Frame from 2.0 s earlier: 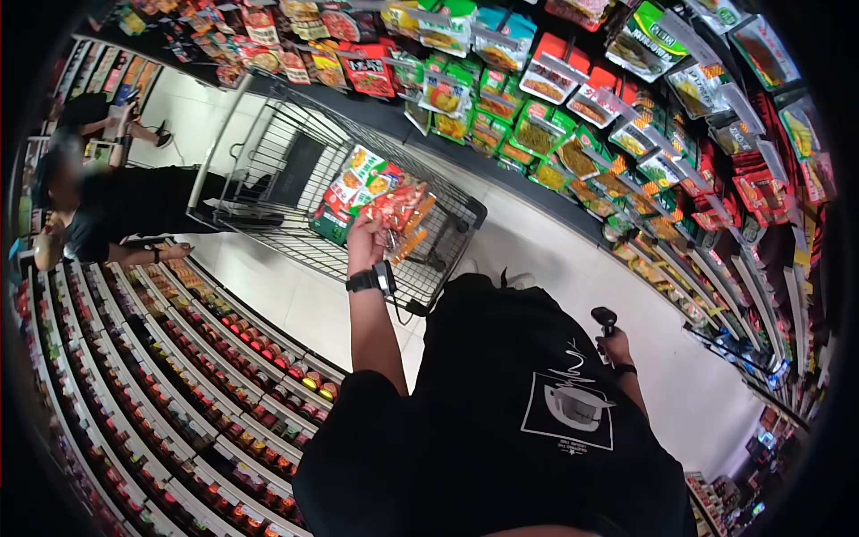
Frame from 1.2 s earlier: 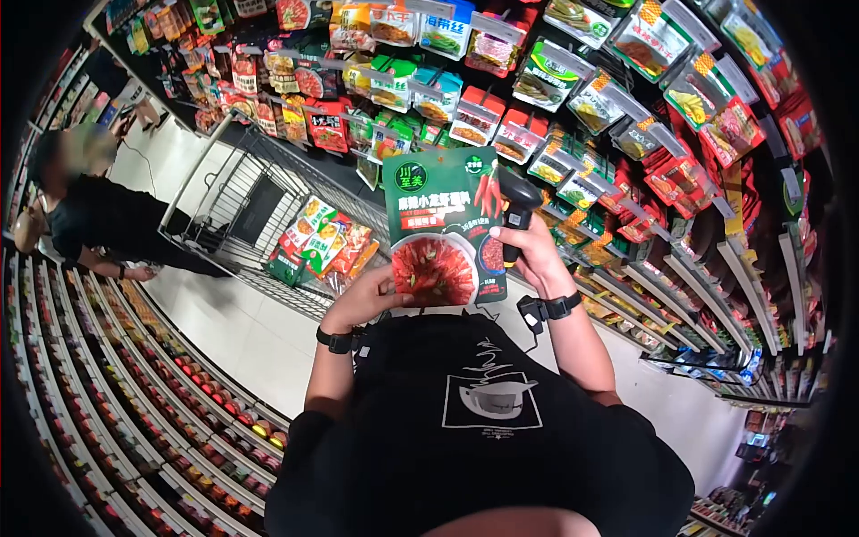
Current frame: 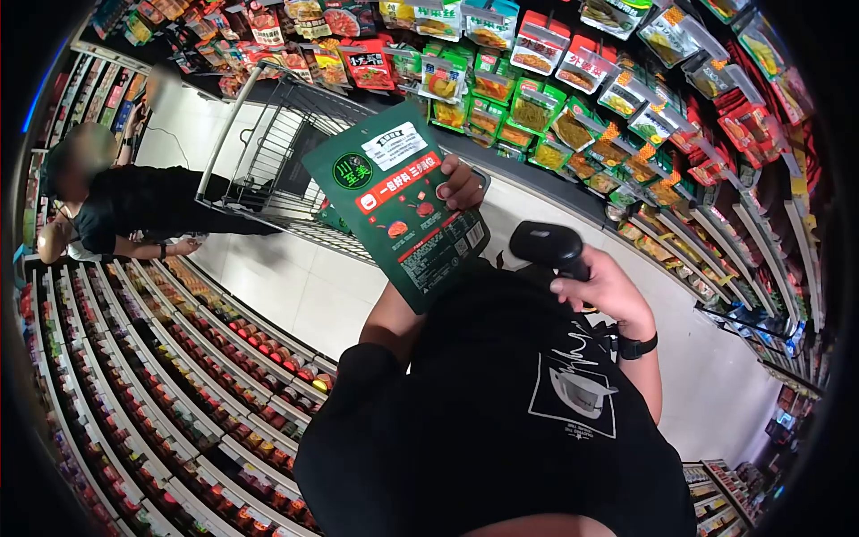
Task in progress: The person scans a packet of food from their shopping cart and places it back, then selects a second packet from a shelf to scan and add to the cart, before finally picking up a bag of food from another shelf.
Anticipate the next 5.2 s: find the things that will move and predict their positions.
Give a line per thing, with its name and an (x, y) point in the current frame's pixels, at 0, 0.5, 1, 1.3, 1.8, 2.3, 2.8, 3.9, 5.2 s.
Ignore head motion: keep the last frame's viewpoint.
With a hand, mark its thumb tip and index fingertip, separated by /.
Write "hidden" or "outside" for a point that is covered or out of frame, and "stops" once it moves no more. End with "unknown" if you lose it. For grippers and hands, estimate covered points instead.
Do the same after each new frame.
green crayfish seasoning packet: (399, 204) (499, 187) (522, 191) (526, 180) (530, 185) (530, 189) (526, 187) (547, 193) (550, 192)
black handheld barcode scanner: (552, 250) (571, 219) (590, 211) (602, 196) (606, 204) (609, 206) (603, 204) (621, 217) (628, 214)
left hand: (427, 168)/(446, 176) (443, 175)/(463, 179) (464, 185)/(484, 185) (461, 185)/(480, 188) (467, 184)/(485, 189) (474, 181)/(492, 183) (482, 190)/(494, 188) (503, 213)/(513, 187) (499, 191)/(506, 194)
right hand: (557, 288)/(552, 264) (553, 253)/(553, 239) (573, 233)/(571, 219) (582, 215)/(581, 200) (585, 221)/(583, 206) (589, 223)/(587, 208) (585, 219)/(585, 210) (596, 229)/(598, 217) (617, 224)/(608, 213)

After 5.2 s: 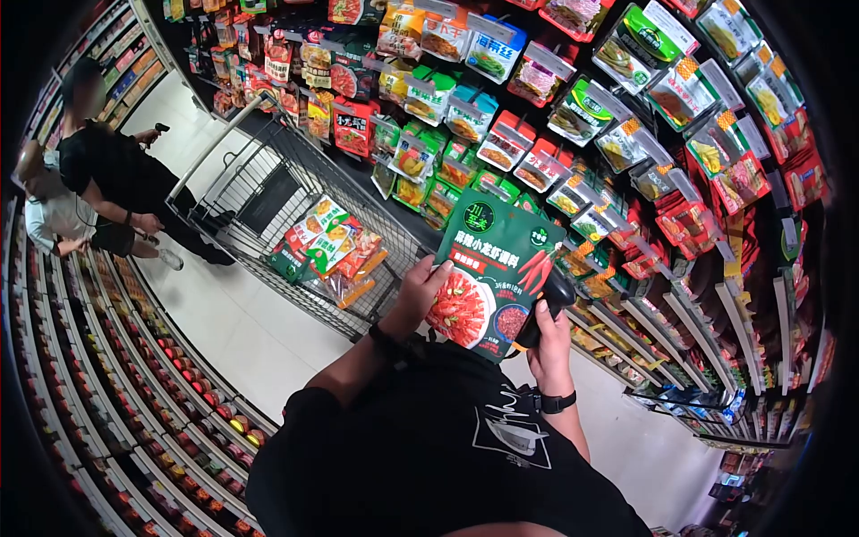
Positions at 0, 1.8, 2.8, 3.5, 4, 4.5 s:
green crayfish seasoning packet: (490, 275) (343, 268) stops
black handheld barcode scanner: (557, 293) (512, 377) (482, 448) (445, 516) (488, 522) (530, 525)
metal wire shopping cart: (295, 217) (312, 233) (318, 237) (343, 282) (372, 308) (436, 335)
left hand: (447, 264)/(453, 268) (388, 294)/(386, 300) (369, 302)/(368, 307) (385, 348)/(380, 339) (418, 359)/(414, 349) (500, 361)/(495, 352)
right hand: (546, 300)/(539, 292) (506, 392)/(512, 388) (473, 459)/(476, 458) (432, 519)/(432, 520) (426, 499)/(425, 500) (521, 528)/(519, 531)

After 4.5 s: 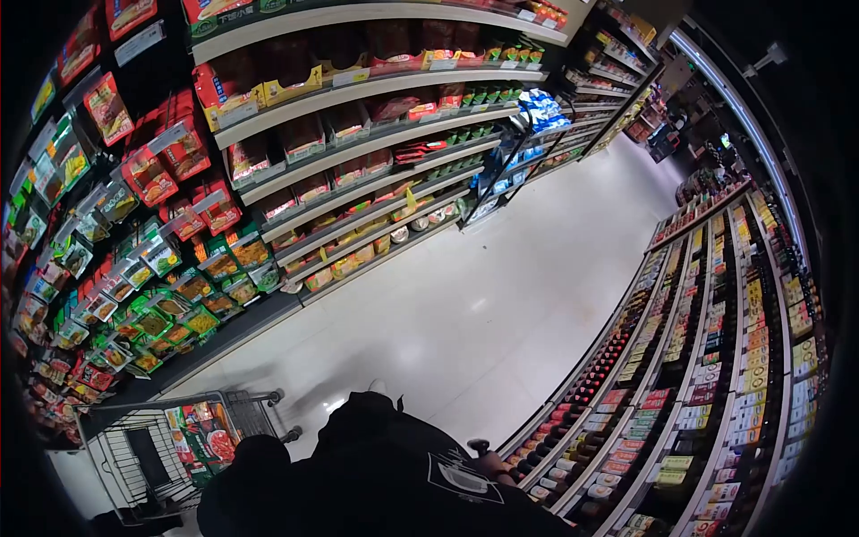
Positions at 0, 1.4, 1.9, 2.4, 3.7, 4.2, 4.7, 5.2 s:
black handheld barcode scanner: (479, 447) (536, 319) (530, 269) (523, 222) (541, 210) (549, 218) stops
metal wire shopping cart: (177, 450) (278, 392) (314, 368) (344, 338) (393, 309) (412, 288) (413, 284) (403, 295)
left hand: (259, 395)/(254, 391) (398, 388)/(393, 380) (426, 354)/(422, 354) (456, 324)/(449, 327) (487, 301)/(481, 312) (505, 280)/(496, 295) (508, 275)/(495, 294) (499, 289)/(486, 303)
right hand: (472, 460)/(478, 461) (536, 332)/(538, 331) (546, 322)/(548, 322) (529, 233)/(531, 233) (548, 216)/(548, 216) (555, 224)/(556, 224) stops

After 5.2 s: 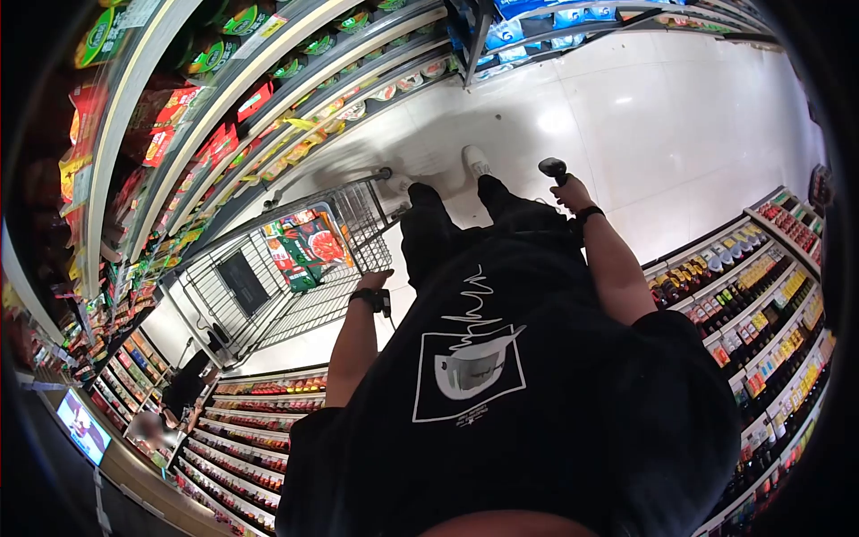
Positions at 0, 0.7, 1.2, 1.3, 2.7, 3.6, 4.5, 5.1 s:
black handheld barcode scanner: (554, 170) (554, 181) (552, 177) (553, 175) (573, 188) (609, 207) (610, 167) (524, 235)
left hand: (390, 273)/(380, 275) (393, 274)/(382, 277) (392, 274)/(383, 277) (392, 273)/(383, 275) (380, 283)/(364, 277) (455, 302)/(452, 299) (511, 312)/(509, 310) (448, 348)/(448, 345)
right hand: (553, 190)/(559, 185) (552, 200)/(558, 196) (549, 198)/(556, 194) (550, 196)/(556, 192) (573, 209)/(579, 207) (609, 225)/(611, 219) (618, 185)/(621, 181) (542, 248)/(543, 238)

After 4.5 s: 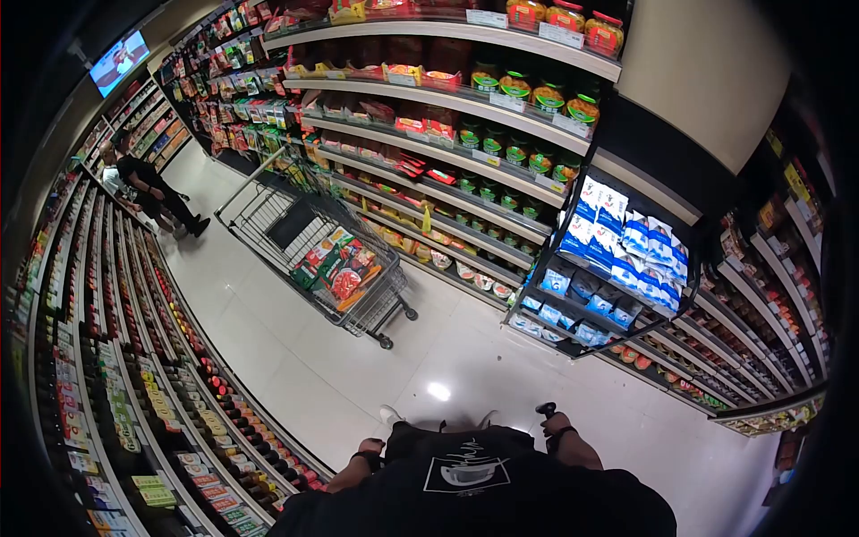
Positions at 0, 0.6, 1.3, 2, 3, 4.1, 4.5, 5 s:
black handheld barcode scanner: (546, 409) (457, 387) (434, 359) (437, 324) (413, 360) (371, 309) stops
left hand: (383, 440)/(381, 440) (314, 412)/(315, 413) (320, 444)/(322, 443) (273, 308)/(267, 298) (280, 277)/(278, 273) (292, 300)/(289, 298) (295, 302)/(290, 303) (295, 302)/(297, 303)
right hand: (542, 425)/(545, 426) (459, 405)/(465, 401) (432, 375)/(440, 375) (433, 336)/(436, 339) (400, 376)/(405, 379) (369, 325)/(377, 321) stops

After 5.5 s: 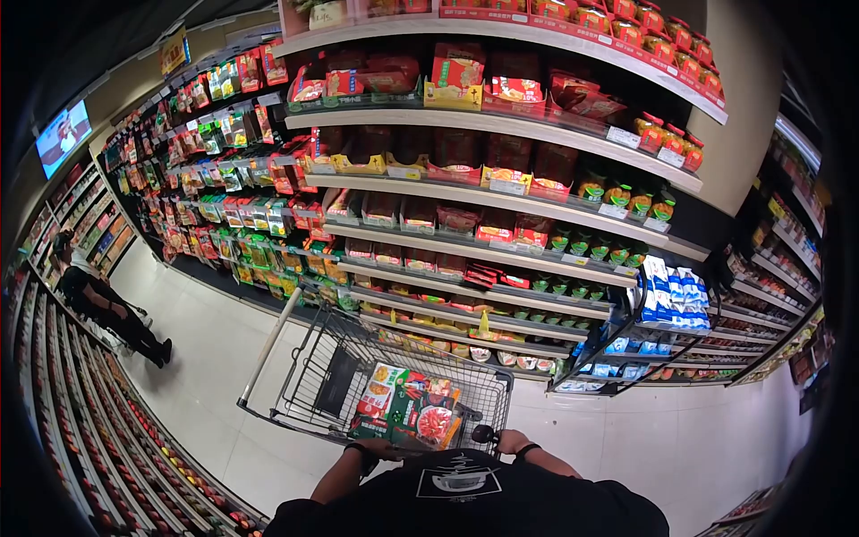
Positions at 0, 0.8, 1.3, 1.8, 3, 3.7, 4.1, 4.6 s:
black handheld barcode scanner: (485, 435) (487, 433) (484, 424) (476, 417) (493, 413) (508, 471) (509, 493) (527, 495)
metal wire shopping cart: (383, 389) (381, 388) (381, 387) (370, 387) (370, 387) (292, 353) (293, 350) (306, 351)
left hand: (395, 459)/(392, 457) (398, 459)/(390, 452) (397, 453)/(387, 448) (381, 453)/(368, 439) (316, 423)/(305, 419) (346, 405)/(340, 397) (363, 415)/(351, 403) (360, 413)/(343, 397)
right hand: (496, 448)/(497, 441) (492, 449)/(498, 438) (493, 440)/(494, 428) (483, 433)/(485, 421) (494, 431)/(503, 421) (500, 486)/(511, 484) (498, 507)/(506, 508) (516, 507)/(519, 508)

